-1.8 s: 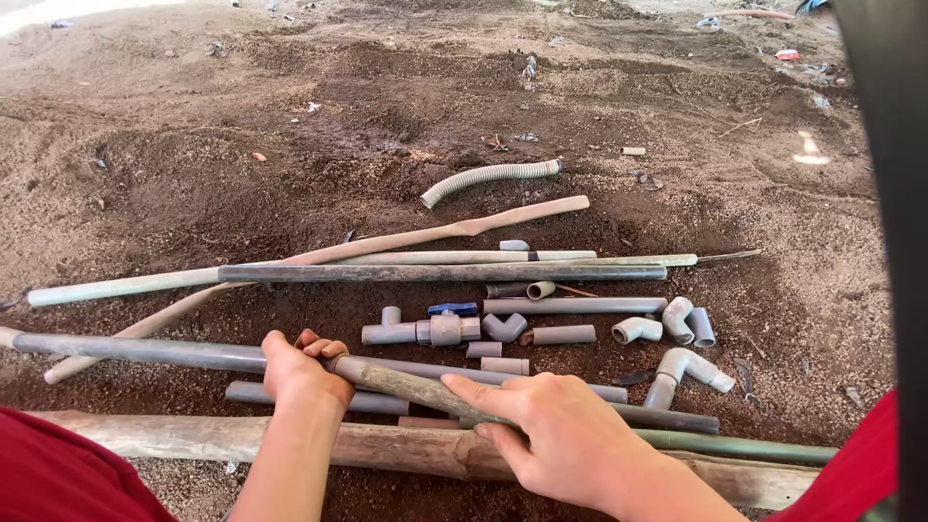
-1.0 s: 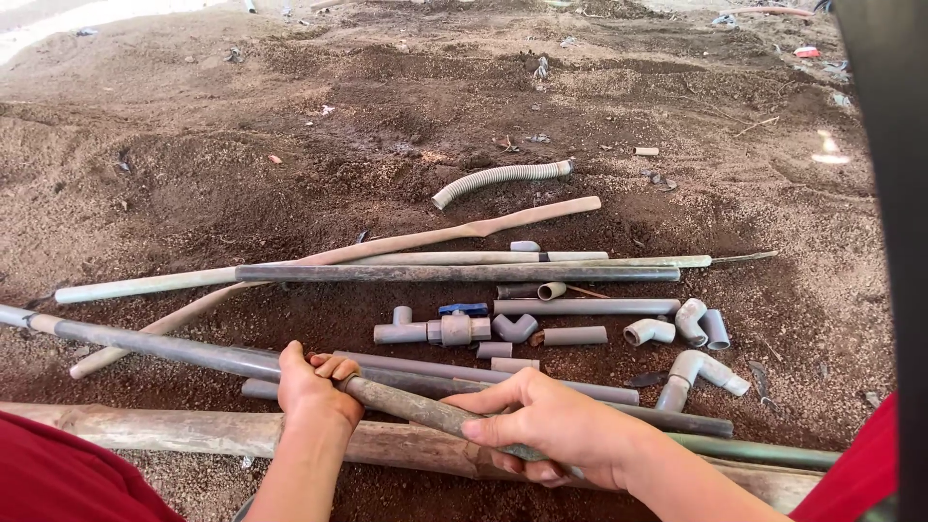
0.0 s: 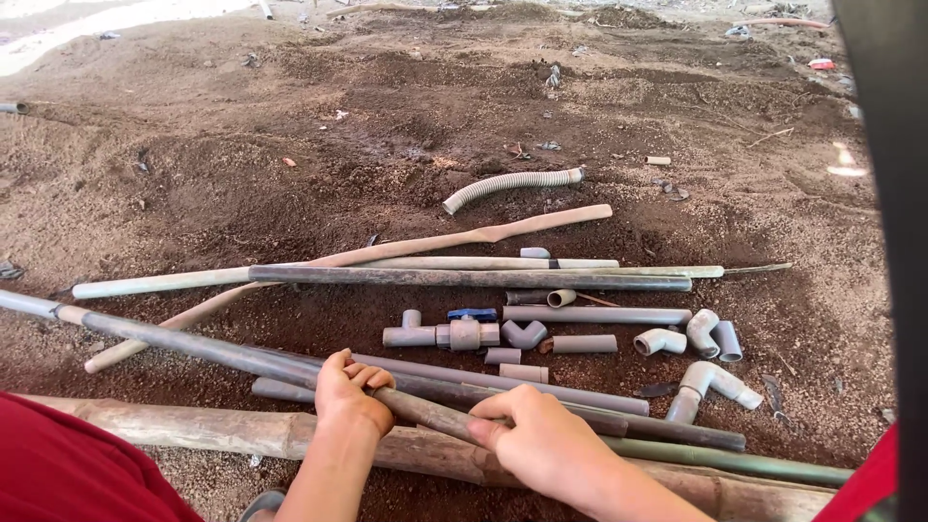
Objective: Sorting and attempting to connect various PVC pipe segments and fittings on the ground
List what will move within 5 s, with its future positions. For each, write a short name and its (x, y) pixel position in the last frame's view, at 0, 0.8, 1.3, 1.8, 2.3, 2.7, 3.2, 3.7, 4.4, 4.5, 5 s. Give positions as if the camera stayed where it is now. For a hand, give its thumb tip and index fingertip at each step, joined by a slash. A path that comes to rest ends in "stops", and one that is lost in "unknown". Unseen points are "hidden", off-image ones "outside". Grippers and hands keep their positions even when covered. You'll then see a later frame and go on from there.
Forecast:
long grey jointed PVC pipe with elbow: (167, 338) (163, 337) (153, 334) (157, 329) (185, 336) stops
short dirty brown pipe: (464, 426) (463, 430) (475, 423) (586, 395) (556, 354) (565, 356) stops
left hand: (341, 352)/(340, 369) (321, 341)/(316, 361) (340, 365)/(340, 368) (339, 370)/(346, 365) (363, 358)/(367, 362) (362, 360)/(366, 366) (364, 360)/(367, 364) (367, 359)/(368, 364) (369, 360)/(371, 366) stops
right hand: (477, 429)/(472, 438) (467, 439)/(459, 464) (478, 450)/(482, 435) (618, 419)/(613, 404) (579, 392)/(580, 378) (568, 416)/(570, 393) (550, 353)/(550, 340) (628, 412)/(635, 412) (602, 416)/(582, 399) (609, 420)/(579, 399) (575, 426)/(561, 394)

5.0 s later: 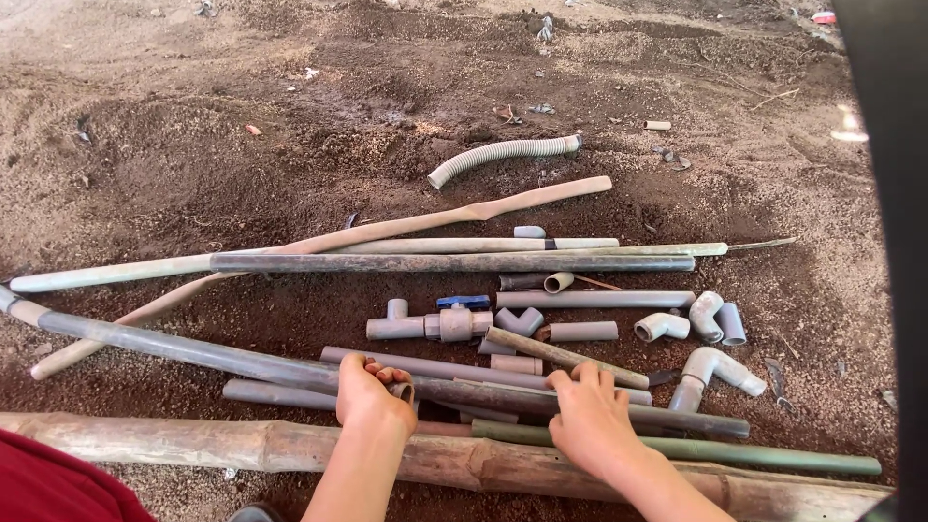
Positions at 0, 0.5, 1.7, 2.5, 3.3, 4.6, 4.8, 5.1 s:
long grey jointed PVC pipe with elbow: (145, 341) (126, 345) (132, 329) (127, 342) (142, 342) (136, 346) (133, 344) (140, 345)
long dark grey pipe: (454, 262) (454, 262) (447, 282) (483, 343) stops
long white pipe with black tape: (380, 246) (380, 246) (380, 246) (392, 293) (398, 200) (388, 319) stops
tan kinked hose: (326, 241) (326, 241) (326, 241) (326, 241) (353, 104) (374, 244) (374, 244) (398, 240)
left hand: (360, 361)/(361, 368) (362, 367)/(365, 373) (362, 360)/(369, 369) (366, 349)/(366, 359) (374, 344)/(366, 352) (371, 346)/(368, 356) (369, 346)/(366, 353) (368, 354)/(367, 363)
right hand: (569, 418)/(554, 385) (552, 356)/(536, 329) (558, 268)/(561, 271) (589, 313)/(619, 298) (576, 324)/(590, 375) (542, 407)/(583, 435) (593, 334)/(592, 331) (659, 302)/(655, 269)

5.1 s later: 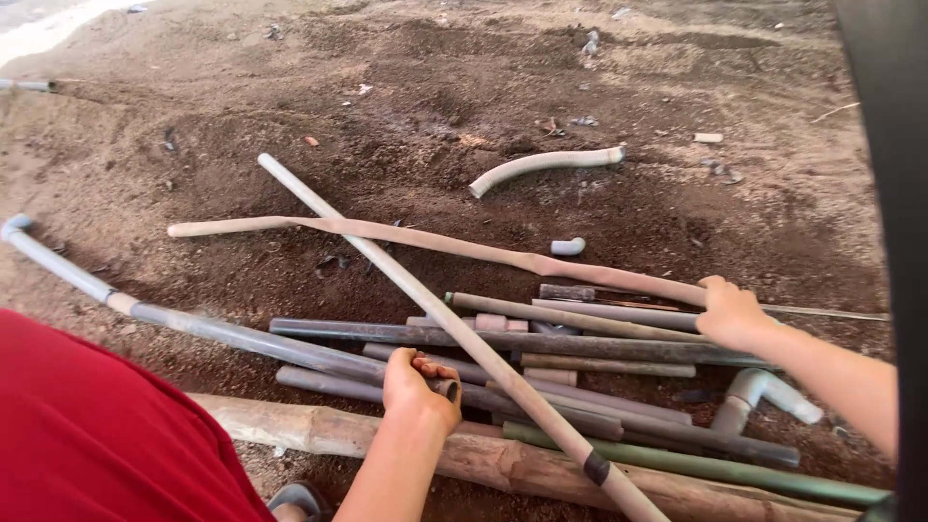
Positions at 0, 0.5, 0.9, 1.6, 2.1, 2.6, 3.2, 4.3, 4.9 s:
long grey jointed PVC pipe with elbow: (210, 329) (226, 315) (214, 328) (172, 337) (194, 331) (197, 321) (209, 326) (202, 333) (207, 327)
tan kinked hose: (442, 244) (454, 236) (447, 257) (537, 366) (547, 367) (607, 402) (496, 371) (524, 382) (527, 374)
left hand: (411, 352)/(410, 360) (411, 354)/(411, 362) (403, 359)/(404, 366) (392, 350)/(389, 359) (355, 355)/(362, 362) (361, 305)/(386, 312) (375, 322)/(398, 319) (357, 326)/(382, 322) (376, 311)/(411, 310)
right hand: (709, 317)/(704, 283) (668, 286)/(679, 272) (662, 310)/(668, 304) (685, 370)/(648, 329) (570, 379)/(540, 335) (672, 450)/(657, 427) (495, 398)/(507, 396) (548, 415)/(558, 427) (546, 406)/(566, 420)

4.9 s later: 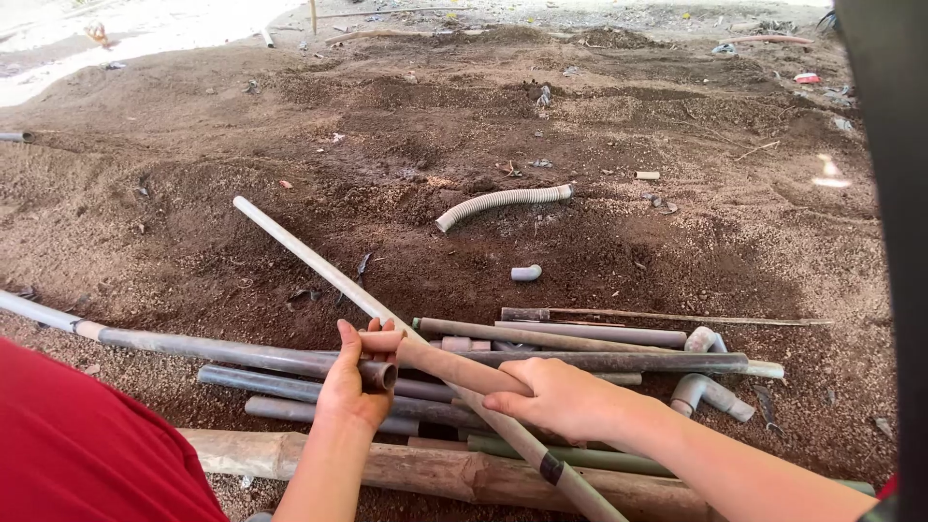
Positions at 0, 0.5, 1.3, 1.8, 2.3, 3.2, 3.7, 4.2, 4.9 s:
tan kinked hose: (486, 378) (485, 372) (481, 371) (479, 376) (477, 378) (446, 374) (437, 388) (436, 394) (438, 396)
left hand: (338, 324)/(373, 323) (344, 322)/(370, 326) (349, 320)/(369, 326) (354, 321)/(370, 328) (364, 323)/(373, 328) (308, 332)/(346, 325) (307, 325)/(344, 333) (322, 332)/(357, 351) (335, 339)/(367, 360)
right hand: (489, 399)/(510, 413) (490, 395)/(504, 404) (483, 395)/(506, 388) (481, 402)/(502, 404) (476, 402)/(489, 406) (456, 395)/(414, 344) (455, 410)/(396, 365) (459, 413)/(406, 377) (462, 414)/(401, 382)

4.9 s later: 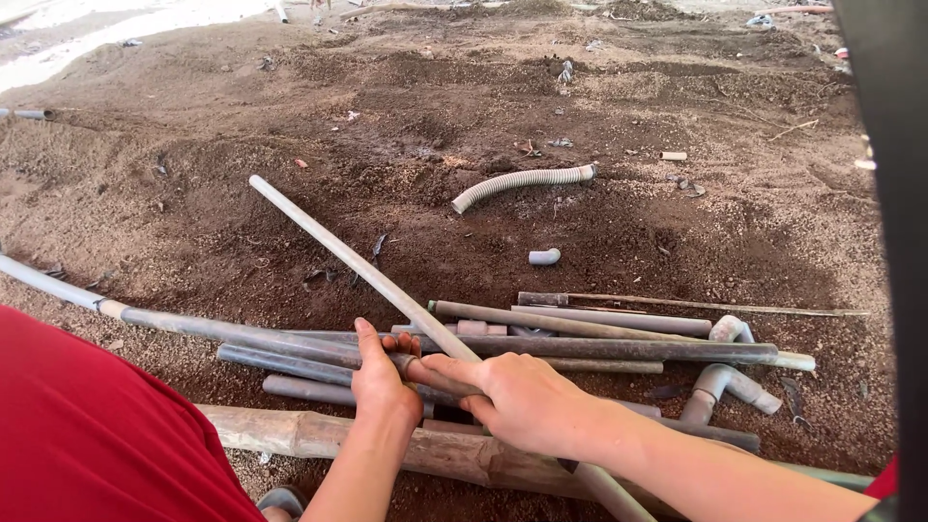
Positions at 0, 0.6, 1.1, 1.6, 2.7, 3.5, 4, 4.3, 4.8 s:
left hand: (352, 324)/(383, 345) (347, 317)/(370, 344) (321, 330)/(332, 342) (325, 333)/(332, 347) (294, 367)/(340, 341) (293, 375)/(357, 356) (293, 365)/(352, 351) (291, 342)/(344, 333) (318, 327)/(347, 349)
right hand: (481, 402)/(419, 369) (482, 401)/(419, 372) (475, 412)/(435, 370) (479, 412)/(430, 373) (478, 400)/(429, 361) (473, 407)/(446, 375) (475, 411)/(449, 360) (483, 404)/(439, 361) (480, 408)/(450, 369)

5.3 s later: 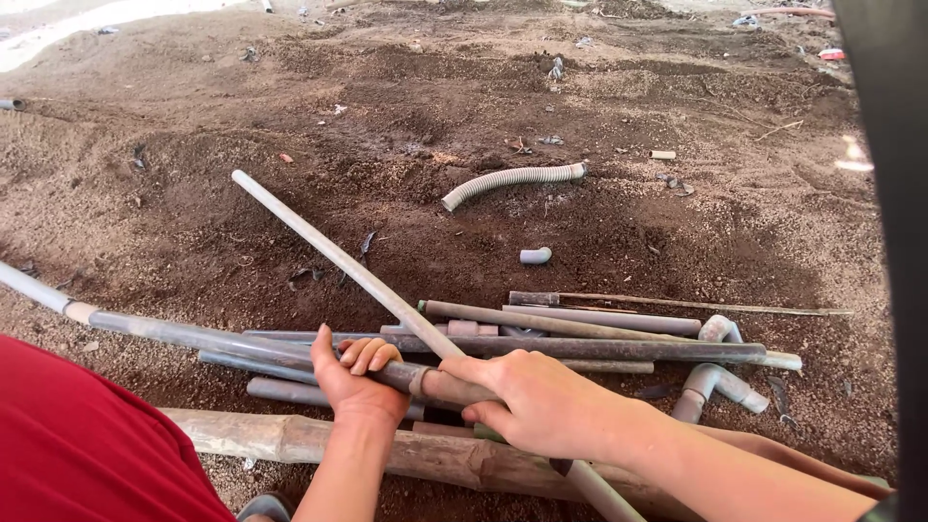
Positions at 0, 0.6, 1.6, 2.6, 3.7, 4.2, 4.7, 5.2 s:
long grey jointed PVC pipe with elbow: (177, 334) (171, 333) (162, 330) (162, 330) (86, 306) outside (1, 293) outside
tan kinked hose: (467, 391) (665, 432) (660, 435) (665, 442) (563, 368) (505, 367) (463, 355) (412, 369)
left hand: (318, 327)/(334, 350) (334, 340)/(351, 350) (340, 347)/(355, 350) (339, 342)/(350, 354) (447, 322)/(470, 348) (300, 310)/(289, 358) (343, 339)/(353, 335) (468, 360)/(488, 368)
right hand: (479, 414)/(432, 371) (479, 411)/(441, 384) (478, 414)/(465, 356) (456, 421)/(462, 403) (564, 390)/(594, 378) (552, 387)/(573, 371) (543, 397)/(565, 358) (505, 420)/(522, 404)

